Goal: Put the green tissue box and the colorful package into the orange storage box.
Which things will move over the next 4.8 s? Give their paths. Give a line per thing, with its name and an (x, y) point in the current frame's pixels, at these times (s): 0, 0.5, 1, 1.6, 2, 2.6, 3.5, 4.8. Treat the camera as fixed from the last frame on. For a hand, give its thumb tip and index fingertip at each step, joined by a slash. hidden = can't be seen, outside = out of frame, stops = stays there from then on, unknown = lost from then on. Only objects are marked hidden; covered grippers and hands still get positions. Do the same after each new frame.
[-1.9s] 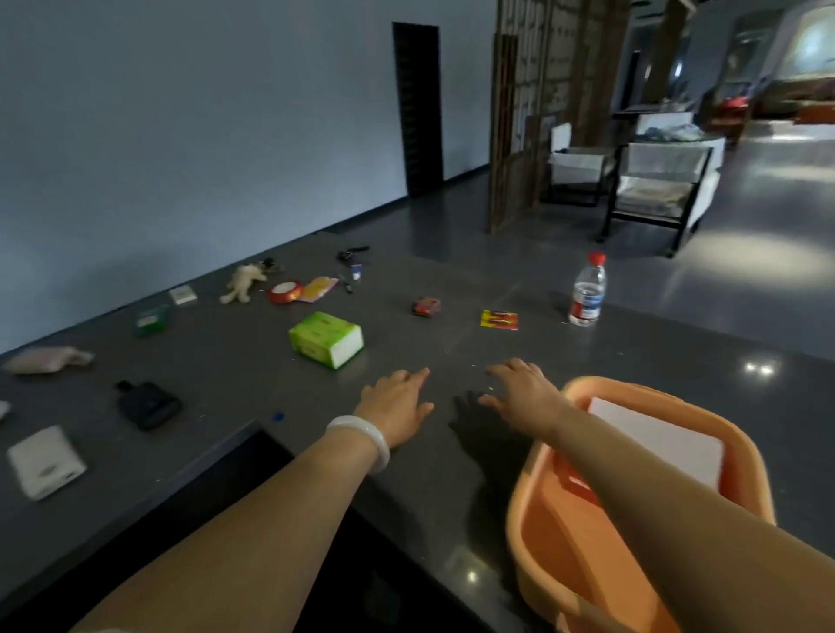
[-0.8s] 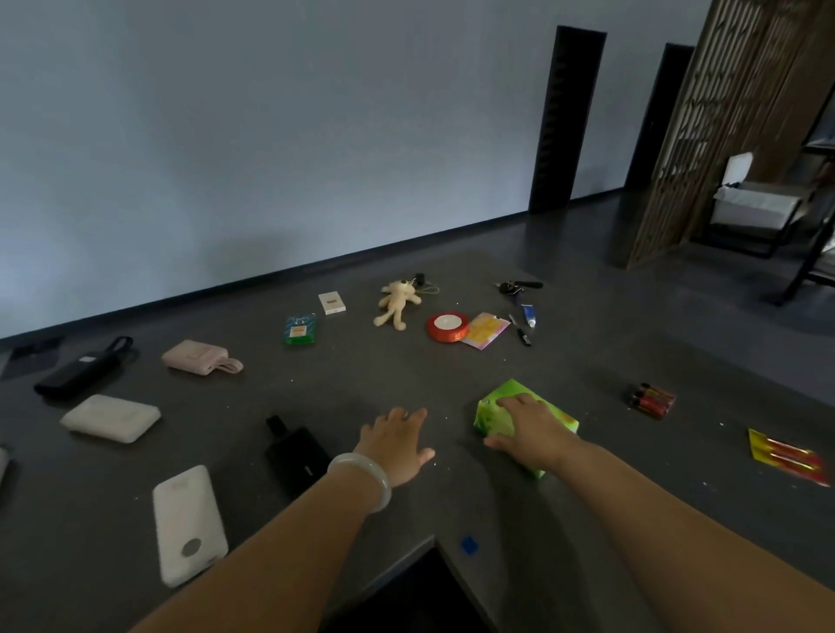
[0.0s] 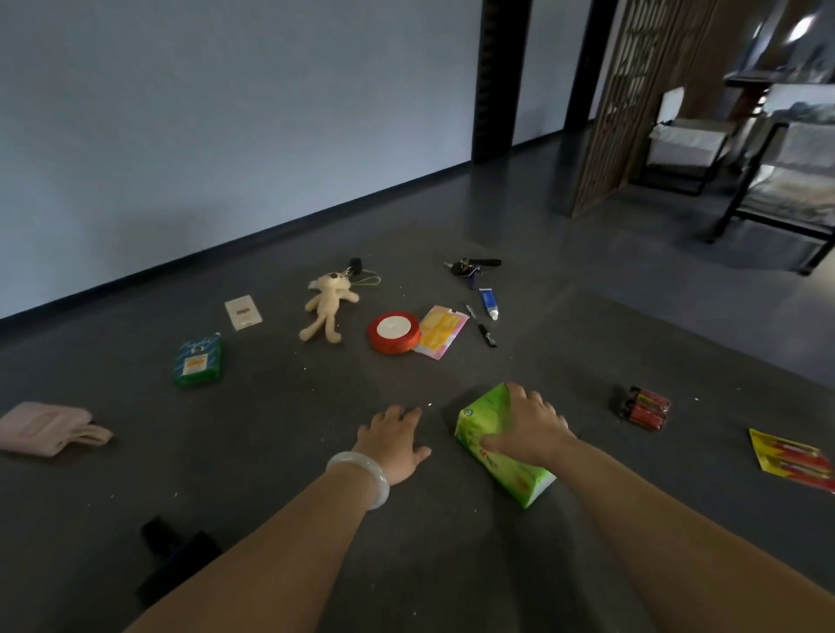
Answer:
green tissue pack: (509, 444) (501, 388) (504, 387) (506, 388) (527, 421) (557, 476) outside hidden
colorful flat package: (440, 332) (440, 332) (445, 349) (453, 357) (444, 395) (482, 414) (693, 553) outside
left hand: (429, 445)/(417, 404) (447, 374)/(442, 334) (453, 391)/(448, 364) (444, 378)/(437, 357) (429, 422)/(440, 389) (447, 428)/(466, 417) (703, 572)/(722, 550) outside
right hand: (479, 443)/(510, 384) (473, 376)/(512, 334) (477, 376)/(513, 333) (479, 377)/(517, 331) (495, 424)/(545, 370) (526, 478)/(589, 419) outside unknown

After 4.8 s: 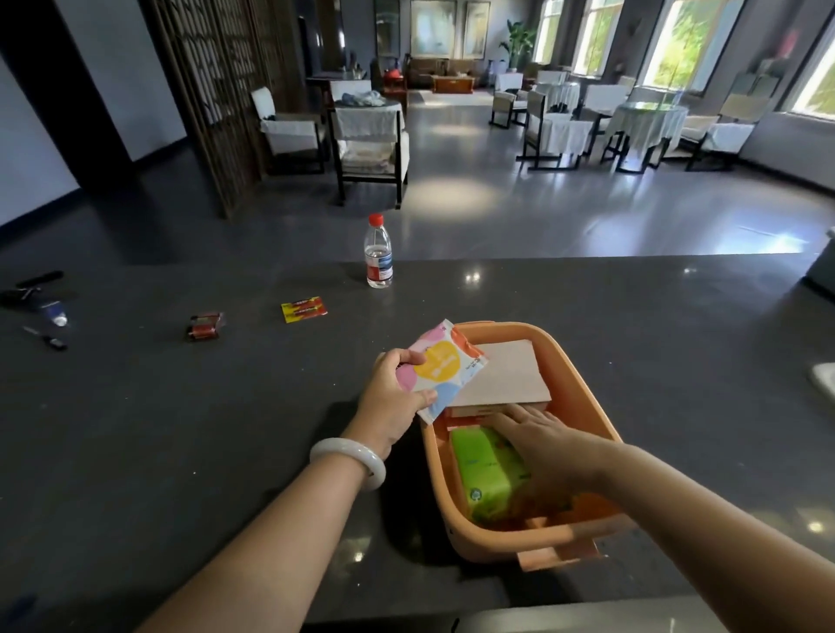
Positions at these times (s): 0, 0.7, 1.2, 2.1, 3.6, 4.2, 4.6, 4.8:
green tissue pack: (502, 472) (509, 458) (514, 455) stops
colorful flat package: (441, 368) (431, 370) (434, 370) (483, 376) (481, 371) (480, 372) (470, 372) (470, 372)
left hand: (431, 391)/(425, 360) (431, 390)/(421, 362) (430, 390)/(423, 361) (474, 396)/(482, 365) (470, 392)/(467, 349) (461, 397)/(466, 348) (469, 375)/(456, 333) (430, 355)/(413, 322)
right hand: (502, 503)/(473, 412) (507, 492)/(484, 404) (518, 459)/(506, 410) (514, 404)/(510, 356) (517, 388)/(523, 353) (518, 395)/(528, 363) (517, 392)/(531, 352) (489, 353)/(495, 329)

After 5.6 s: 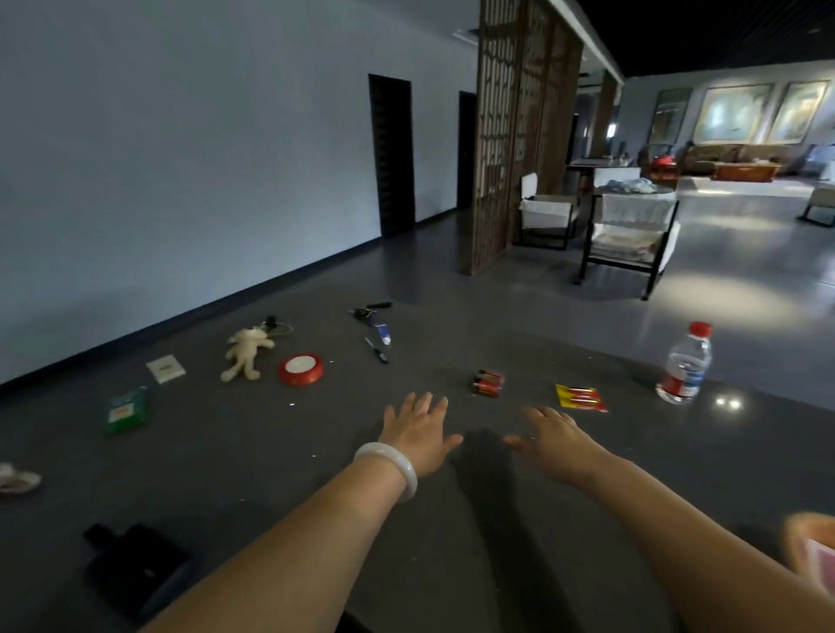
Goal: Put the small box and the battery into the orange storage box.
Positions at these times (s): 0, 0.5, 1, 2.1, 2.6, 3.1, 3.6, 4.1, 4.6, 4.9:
green and blue striped box: (125, 410) (125, 410) (125, 410) (125, 410) (126, 427) (216, 399) (382, 378) (556, 426) outside outside
small cream box: (166, 368) (166, 368) (166, 368) (166, 368) (191, 398) (285, 379) (437, 379) (645, 436) outside outside
left hand: (457, 433)/(442, 393) (334, 400)/(319, 373) (199, 412)/(177, 390) (143, 402)/(111, 389) (141, 424)/(116, 407) (218, 410)/(191, 375) (382, 392)/(367, 353) (561, 454)/(545, 392) outside/(823, 474) outside
right hand: (505, 437)/(520, 405) (367, 393)/(383, 373) (251, 400)/(262, 375) (134, 379)/(157, 357) (179, 402)/(184, 385) (281, 385)/(288, 363) (429, 387)/(442, 364) (633, 457)/(674, 424) outside outside

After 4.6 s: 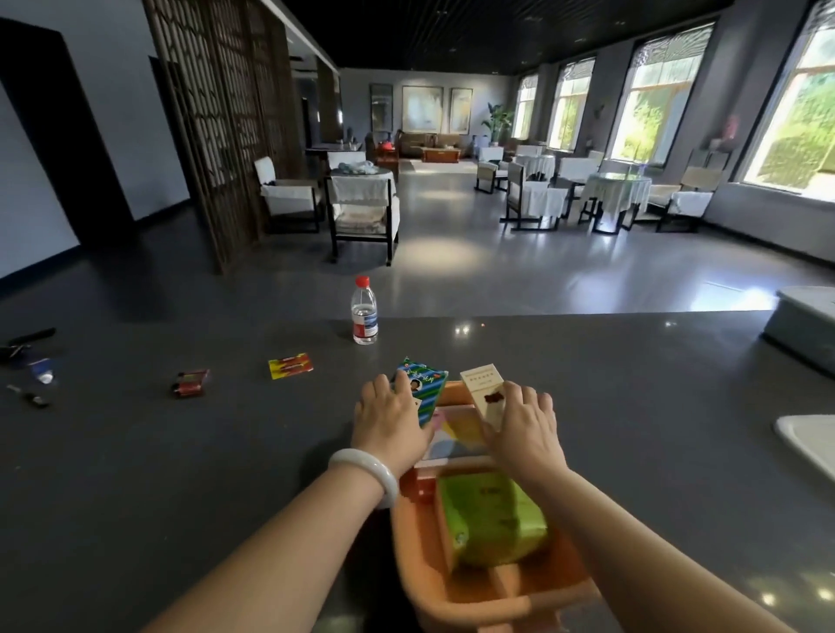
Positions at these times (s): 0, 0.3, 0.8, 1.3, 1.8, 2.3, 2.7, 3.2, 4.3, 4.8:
green and blue striped box: (420, 394) (455, 410) (440, 431) (440, 427) (441, 431) (442, 429) (444, 428) (448, 429) stops
small cream box: (487, 394) (506, 410) (493, 421) stops
left hand: (443, 409)/(402, 365) (482, 429)/(437, 383) (480, 443)/(426, 407) (486, 435)/(424, 399) (448, 452)/(442, 407) (449, 443)/(454, 400) (446, 440)/(453, 399) (451, 439)/(457, 400) (471, 453)/(457, 393) (318, 451)/(310, 402)
right hand: (483, 409)/(503, 382) (502, 424)/(525, 393) (480, 449)/(510, 425) (479, 454)/(502, 413) (498, 444)/(494, 411) (498, 441)/(494, 412) (489, 452)/(497, 411) (488, 450)/(497, 413) (480, 450)/(486, 397) (381, 437)/(369, 394)

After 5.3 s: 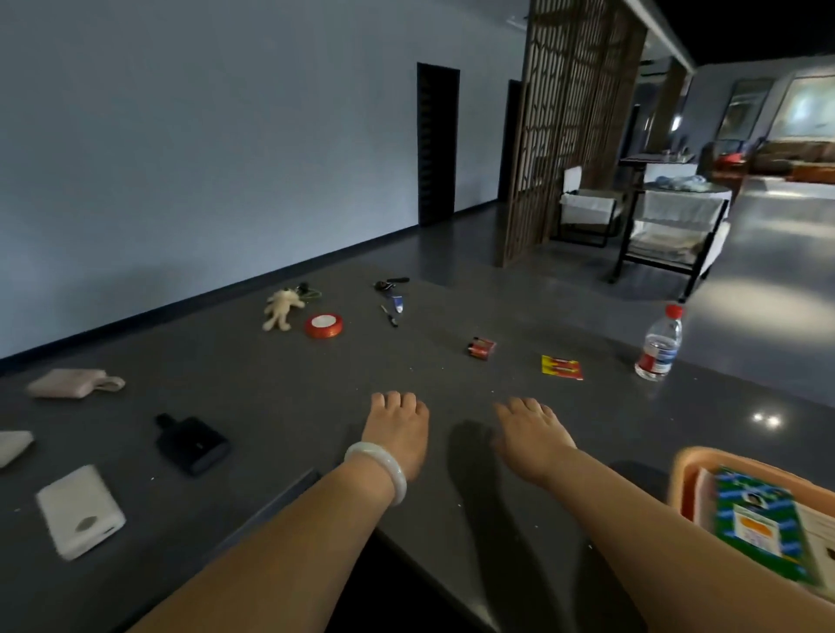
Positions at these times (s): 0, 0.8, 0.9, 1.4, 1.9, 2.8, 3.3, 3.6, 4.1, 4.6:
red battery pack: (481, 348) (481, 348) (481, 348) (481, 348) (488, 346) (477, 391) (517, 396) (601, 406) (779, 527) outside
yellow battery card: (562, 368) (562, 368) (562, 368) (562, 368) (551, 370) (530, 426) (576, 410) (723, 407) outside outside
left hand: (416, 436)/(411, 404) (448, 378)/(442, 355) (456, 374)/(451, 353) (494, 349)/(478, 324) (499, 348)/(488, 334) (485, 400)/(476, 369) (524, 410)/(517, 373) (608, 425)/(591, 372) (792, 569)/(779, 483) outside
right hand: (491, 435)/(493, 404) (495, 384)/(505, 369) (499, 381)/(509, 368) (524, 363)/(541, 350) (535, 365)/(545, 345) (508, 420)/(539, 403) (553, 402)/(588, 396) (698, 399)/(739, 408) outside outside

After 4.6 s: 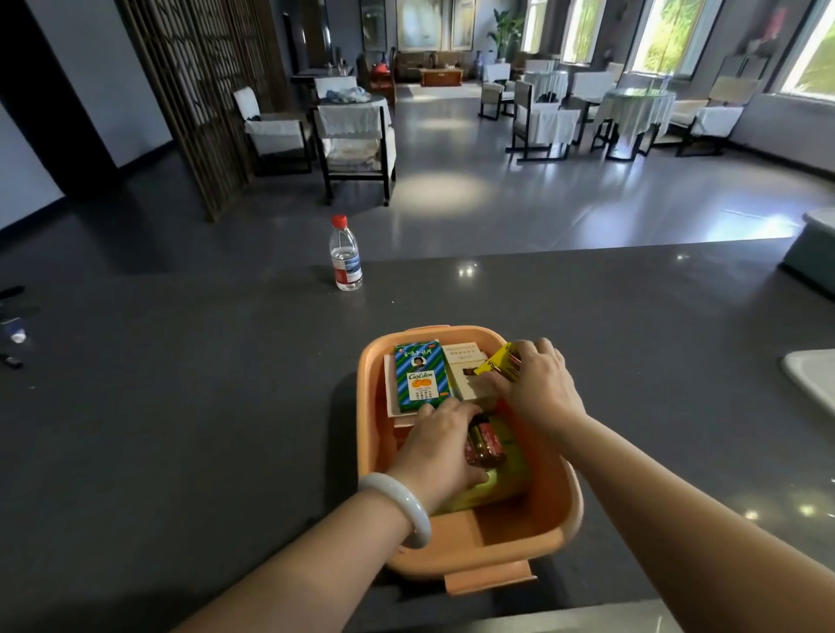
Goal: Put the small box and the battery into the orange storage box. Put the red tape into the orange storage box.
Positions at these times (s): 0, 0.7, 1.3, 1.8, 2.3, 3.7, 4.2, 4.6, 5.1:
red battery pack: (483, 442) (507, 434) (505, 439) (505, 442) (505, 442) (505, 442) (505, 442) (505, 442) hidden
yellow battery card: (500, 362) (504, 359) (506, 359) (471, 371) (444, 456) (455, 454) (457, 454) (456, 467) (456, 467)
left hand: (490, 468)/(486, 400) (519, 455)/(498, 404) (512, 455)/(485, 391) (492, 426)/(450, 346) (453, 495)/(441, 413) (448, 477)/(456, 427) (446, 480)/(451, 426) (456, 462)/(448, 407) (190, 492)/(167, 474)
right hand: (481, 369)/(510, 353) (484, 366)/(510, 347) (485, 367)/(513, 345) (449, 380)/(480, 359) (521, 356)/(539, 347) (509, 366)/(512, 384) (506, 368)/(514, 387) (506, 367)/(526, 369) (257, 433)/(259, 398)

